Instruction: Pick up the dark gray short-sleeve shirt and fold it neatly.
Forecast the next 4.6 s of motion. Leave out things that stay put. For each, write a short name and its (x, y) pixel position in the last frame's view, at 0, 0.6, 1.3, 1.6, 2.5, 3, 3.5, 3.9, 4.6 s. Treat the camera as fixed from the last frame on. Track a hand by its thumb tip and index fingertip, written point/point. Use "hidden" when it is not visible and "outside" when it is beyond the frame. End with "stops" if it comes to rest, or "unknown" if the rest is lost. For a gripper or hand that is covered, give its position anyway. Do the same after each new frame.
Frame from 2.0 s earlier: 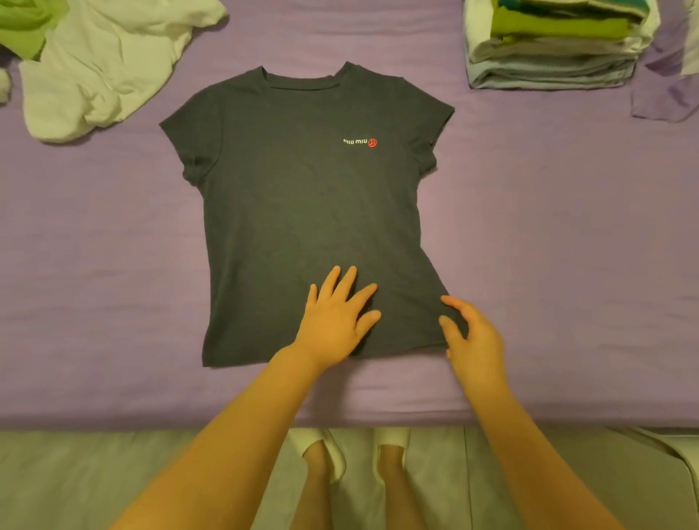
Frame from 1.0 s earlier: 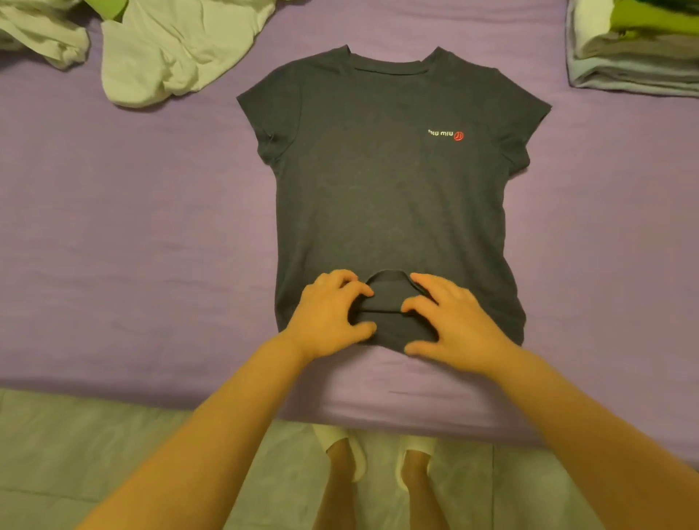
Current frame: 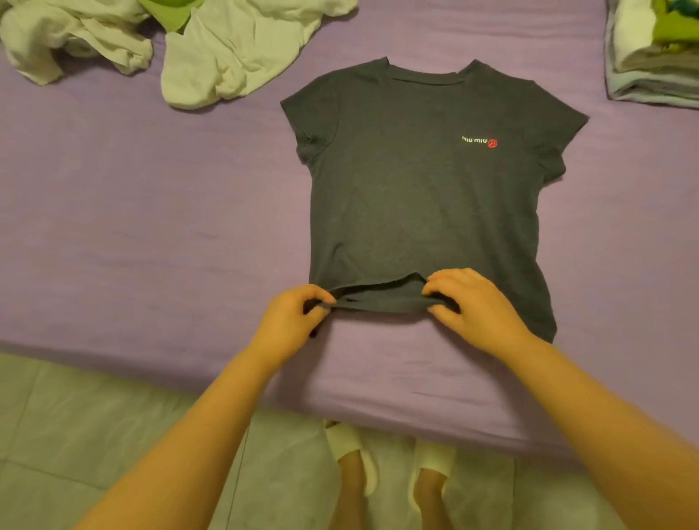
dark gray short-sleeve shirt: (426, 202) (419, 199) (417, 221) (417, 219) (426, 220) (420, 211) (415, 219) (424, 218) (416, 193)
left hand: (323, 306)/(332, 305) (286, 291)/(309, 280) (370, 317)/(376, 305) (468, 340)/(488, 311) (362, 278)/(344, 253) (315, 257)/(306, 263) (291, 292)/(284, 287) (433, 188)/(423, 159) (534, 175)/(526, 107)
right hand: (433, 307)/(425, 295) (382, 282)/(382, 283) (493, 323)/(491, 307) (528, 345)/(531, 336) (436, 309)/(443, 272) (361, 296)/(368, 250) (390, 280)/(396, 241) (458, 178)/(465, 145) (543, 136)/(574, 103)

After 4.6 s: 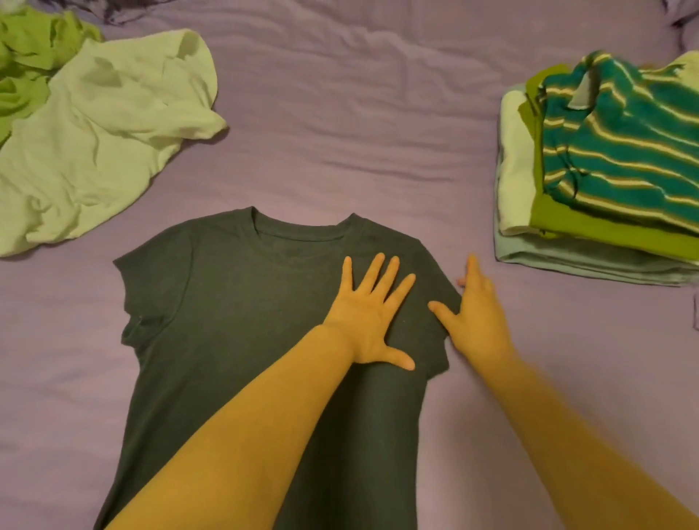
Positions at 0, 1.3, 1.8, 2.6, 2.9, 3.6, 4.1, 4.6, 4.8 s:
dark gray short-sleeve shirt: (278, 377) (272, 383) (255, 384) (279, 383) (277, 388) (273, 430) (275, 429) (274, 377) (278, 370)
left hand: (414, 359)/(409, 270) (222, 286)/(215, 240) (146, 254)/(124, 266) (241, 307)/(239, 266) (237, 311)/(234, 270) outside outside (243, 388)/(243, 353) (222, 387)/(222, 371)
right hand: (430, 302)/(464, 261) (234, 317)/(254, 272) (161, 307)/(182, 249) (256, 355)/(287, 320) (258, 360)/(283, 319) outside outside (290, 397)/(306, 366) (286, 434)/(310, 386)

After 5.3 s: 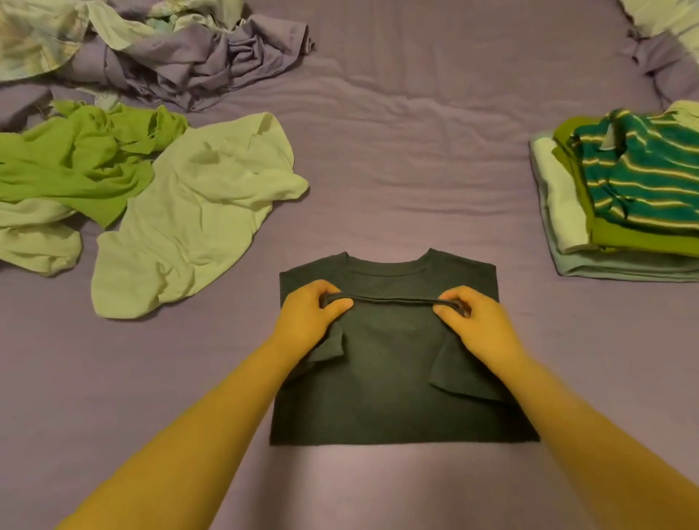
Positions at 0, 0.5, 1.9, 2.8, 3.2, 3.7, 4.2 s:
dark gray short-sleeve shirt: (395, 355) (399, 328) (404, 329) (352, 336) (312, 345) (318, 340) (438, 283)
left hand: (350, 297)/(342, 297) (363, 310)/(352, 272) (458, 319)/(442, 287) (385, 339)/(380, 337) (289, 365)/(285, 369) (300, 314)/(285, 319) (381, 249)/(381, 249)
right hand: (434, 306)/(434, 302) (416, 351)/(417, 288) (477, 299)/(494, 261) (392, 302)/(384, 289) (285, 306)/(276, 301) (356, 326)/(380, 314) (464, 251)/(461, 247)

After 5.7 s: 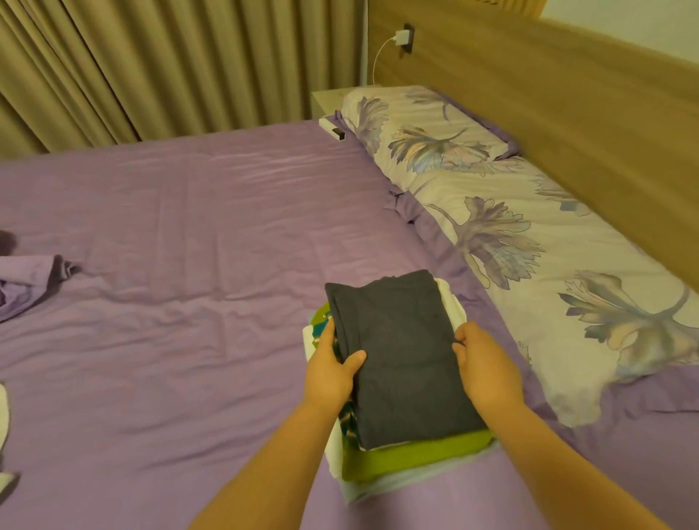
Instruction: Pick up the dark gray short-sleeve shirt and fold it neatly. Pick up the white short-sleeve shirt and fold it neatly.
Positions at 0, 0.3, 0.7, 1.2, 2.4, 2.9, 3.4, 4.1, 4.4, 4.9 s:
dark gray short-sleeve shirt: (402, 358) (403, 360) (403, 371) (371, 483) stops
white short-sleeve shirt: (4, 432) (4, 432) (4, 432) (4, 432) outside outside hidden hidden hidden hidden
left hand: (363, 349)/(335, 314) (357, 352)/(326, 331) (271, 443)/(260, 429) outside outside unknown
right hand: (459, 340)/(458, 340) (459, 346)/(463, 341) (382, 398)/(380, 372) outside outside unknown

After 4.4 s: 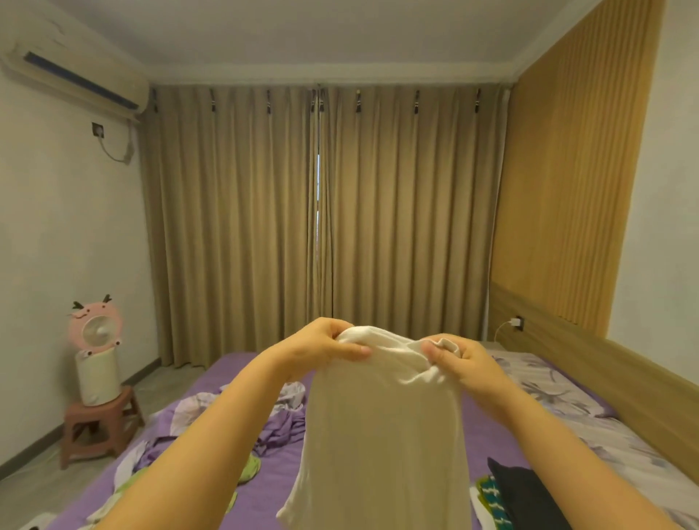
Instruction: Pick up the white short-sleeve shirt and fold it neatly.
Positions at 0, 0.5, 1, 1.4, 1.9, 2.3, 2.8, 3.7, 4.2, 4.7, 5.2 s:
white short-sleeve shirt: (382, 443) (368, 449) (344, 456) (365, 456) (382, 480) (341, 477) (365, 472) (359, 475) (378, 489) (356, 514) outside
left hand: (373, 353)/(371, 352) (378, 310)/(363, 330) (349, 324)/(361, 311) (357, 367)/(356, 335) (380, 352)/(383, 353) (368, 353)/(354, 361) (363, 354)/(355, 363) (288, 343)/(288, 350) (283, 349)/(284, 358) (316, 403)/(305, 407) (289, 459)/(285, 475)
right hand: (420, 345)/(411, 351) (395, 335)/(392, 317) (363, 353)/(370, 340) (380, 330)/(374, 328) (396, 381)/(396, 375) (386, 375)/(386, 379) (374, 384)/(374, 369) (410, 432)/(395, 406) (448, 374)/(455, 391) (479, 398)/(463, 394) (472, 423)/(461, 418)

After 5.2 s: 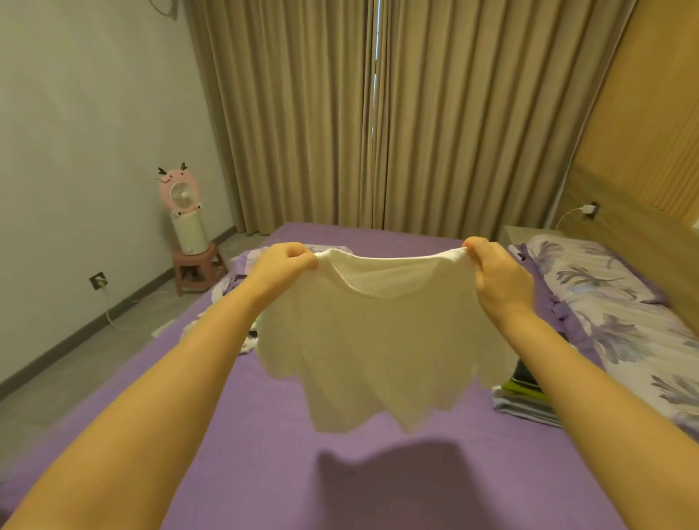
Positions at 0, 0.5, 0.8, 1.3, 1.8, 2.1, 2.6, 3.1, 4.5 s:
white short-sleeve shirt: (377, 341) (312, 461) (269, 508) (331, 484) (353, 438) (354, 414) (360, 418) stops
left hand: (316, 260)/(313, 271) (262, 315)/(247, 329) (243, 330)/(225, 348) (304, 373)/(295, 387) (331, 360)/(327, 367) (332, 343)/(329, 350) (343, 354)/(345, 351) (409, 393)/(409, 376) (324, 385)/(322, 366)
right hand: (474, 252)/(467, 250) (406, 341)/(423, 368) (376, 379)/(384, 390) (406, 400)/(406, 406) (401, 381)/(401, 386) (404, 362)/(405, 367) (404, 370)/(407, 372) (426, 403)/(432, 405) (340, 395)/(346, 388)

